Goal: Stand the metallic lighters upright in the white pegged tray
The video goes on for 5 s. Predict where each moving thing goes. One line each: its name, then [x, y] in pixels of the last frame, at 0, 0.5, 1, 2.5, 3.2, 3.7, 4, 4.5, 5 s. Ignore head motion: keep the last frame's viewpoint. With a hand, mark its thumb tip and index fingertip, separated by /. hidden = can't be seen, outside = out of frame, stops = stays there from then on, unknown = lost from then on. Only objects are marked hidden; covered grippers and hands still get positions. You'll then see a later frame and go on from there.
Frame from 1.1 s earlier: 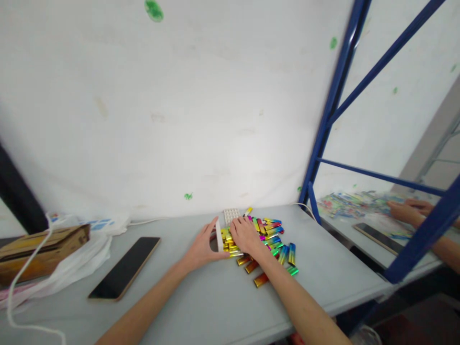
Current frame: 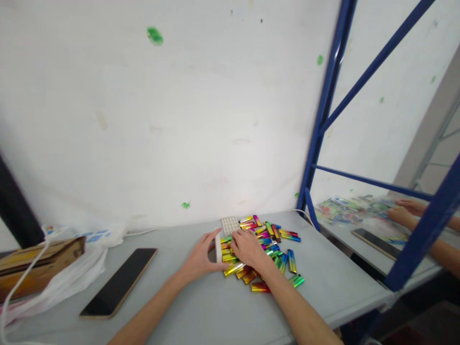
white pegged tray: [218, 248] [218, 248] [219, 248] [198, 230] stops
white pegged tray: [231, 225] [231, 225] [231, 225] [231, 225] [233, 227] [199, 275] [203, 273] [216, 260] [214, 261]
bunch of metallic lighters: [237, 257] [244, 259] [250, 264] [256, 267] stops
green-gold metallic lighter: hidden hidden hidden hidden [249, 221] [250, 217] [242, 226] [245, 226] [235, 232]
left hand: [228, 266]/[223, 229] [228, 268]/[222, 229] [228, 267]/[224, 230] [202, 239]/[197, 221] [230, 233]/[229, 234] [186, 288]/[180, 282] [190, 291]/[189, 279] [206, 273]/[206, 261] [204, 276]/[202, 255]
right hand: [231, 240]/[232, 241] [227, 243]/[229, 242] [223, 255]/[225, 245] [236, 243]/[233, 240] [249, 223]/[248, 216] [245, 217]/[244, 220] [236, 222]/[238, 233] [240, 227]/[244, 237] [229, 231]/[229, 238]

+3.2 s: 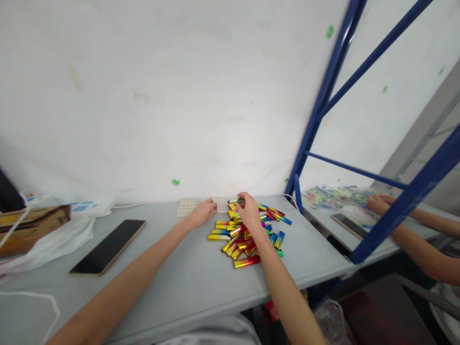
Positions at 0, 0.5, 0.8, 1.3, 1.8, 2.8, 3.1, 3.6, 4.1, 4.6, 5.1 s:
white pegged tray: [220, 205] [182, 244] [188, 244] [202, 233] [200, 234] stops
green-gold metallic lighter: [236, 201] [238, 198] [228, 205] [231, 206] [219, 210] [184, 223] stops
magenta-gold metallic lighter: hidden hidden hidden hidden hidden hidden [241, 202] [243, 200] [240, 189] [216, 211] [207, 216]
left hand: [218, 212]/[217, 213] [172, 256]/[167, 252] [176, 259]/[175, 249] [192, 244]/[192, 235] [190, 247]/[190, 230] stops
right hand: [237, 204]/[237, 197] [233, 198]/[232, 200] [224, 202]/[226, 211] [228, 206]/[230, 215] [216, 209]/[216, 215] [182, 226]/[187, 229] [204, 212]/[206, 213] [244, 201]/[243, 199] [236, 187]/[237, 188] [209, 206]/[218, 218] [202, 214]/[205, 223]

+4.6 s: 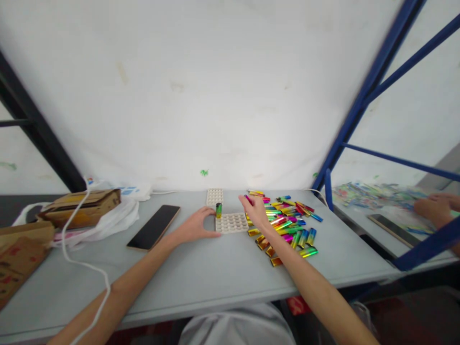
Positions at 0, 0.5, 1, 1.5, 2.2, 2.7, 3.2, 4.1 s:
magenta-gold metallic lighter: [249, 200] [239, 205] [225, 211] [220, 214] stops
dark gold metallic lighter: hidden hidden hidden [256, 197] [250, 195] [252, 190] [234, 205] [224, 207]
right hand: [240, 195]/[248, 208] [233, 203]/[235, 212] [222, 212]/[226, 219] [219, 217]/[223, 215] [253, 195]/[250, 196] [250, 191]/[248, 192] [231, 197]/[234, 212] [225, 206]/[223, 208]

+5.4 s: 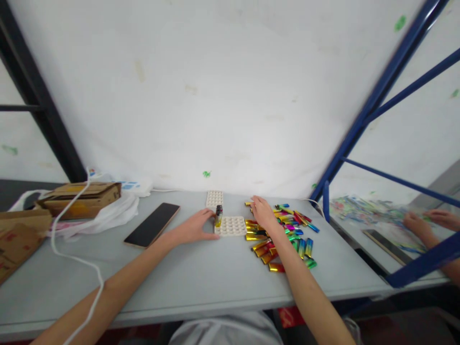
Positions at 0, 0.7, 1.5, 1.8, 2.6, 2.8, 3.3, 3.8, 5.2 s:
red-gold metallic lighter: [251, 204] [248, 202] [249, 189] [244, 196] [247, 207] [246, 209] [228, 213] [223, 220] [219, 222]
right hand: [253, 204]/[249, 199] [251, 204]/[251, 203] [249, 190]/[250, 189] [245, 197]/[247, 194] [237, 201]/[243, 214] [238, 205]/[242, 216] [223, 213]/[226, 220] [219, 221]/[223, 226] [249, 216]/[248, 216]

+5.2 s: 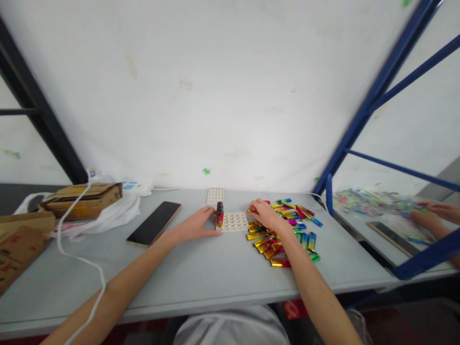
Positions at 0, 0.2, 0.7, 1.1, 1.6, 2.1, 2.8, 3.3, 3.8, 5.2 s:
red-gold metallic lighter: [253, 211] [253, 203] [245, 205] [242, 203] [245, 208] [234, 209] [224, 220] [219, 223] stops
green-gold metallic lighter: hidden hidden hidden hidden hidden hidden hidden hidden [272, 212] [247, 200]
right hand: [251, 212]/[250, 212] [252, 196]/[249, 194] [238, 204]/[242, 204] [237, 200]/[235, 207] [236, 204]/[242, 215] [228, 209]/[230, 215] [221, 223]/[224, 226] [251, 204]/[251, 207] [270, 218]/[267, 212] [243, 198]/[241, 203]

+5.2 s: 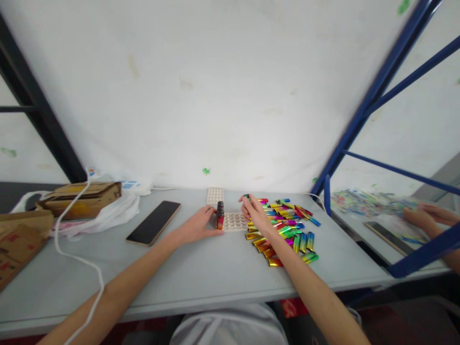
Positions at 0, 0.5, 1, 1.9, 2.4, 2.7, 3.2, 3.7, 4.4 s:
green-gold metallic lighter: [247, 200] [248, 208] [234, 212] [228, 213] stops
blue-gold metallic lighter: hidden hidden hidden hidden hidden hidden [259, 215] [247, 199] [247, 204]
right hand: [243, 198]/[241, 203] [246, 200]/[249, 213] [233, 208]/[232, 208] [228, 213]/[225, 208] [227, 214]/[223, 209] [235, 209]/[232, 202] [256, 219]/[254, 220] [247, 200]/[246, 197] [241, 201]/[246, 213]

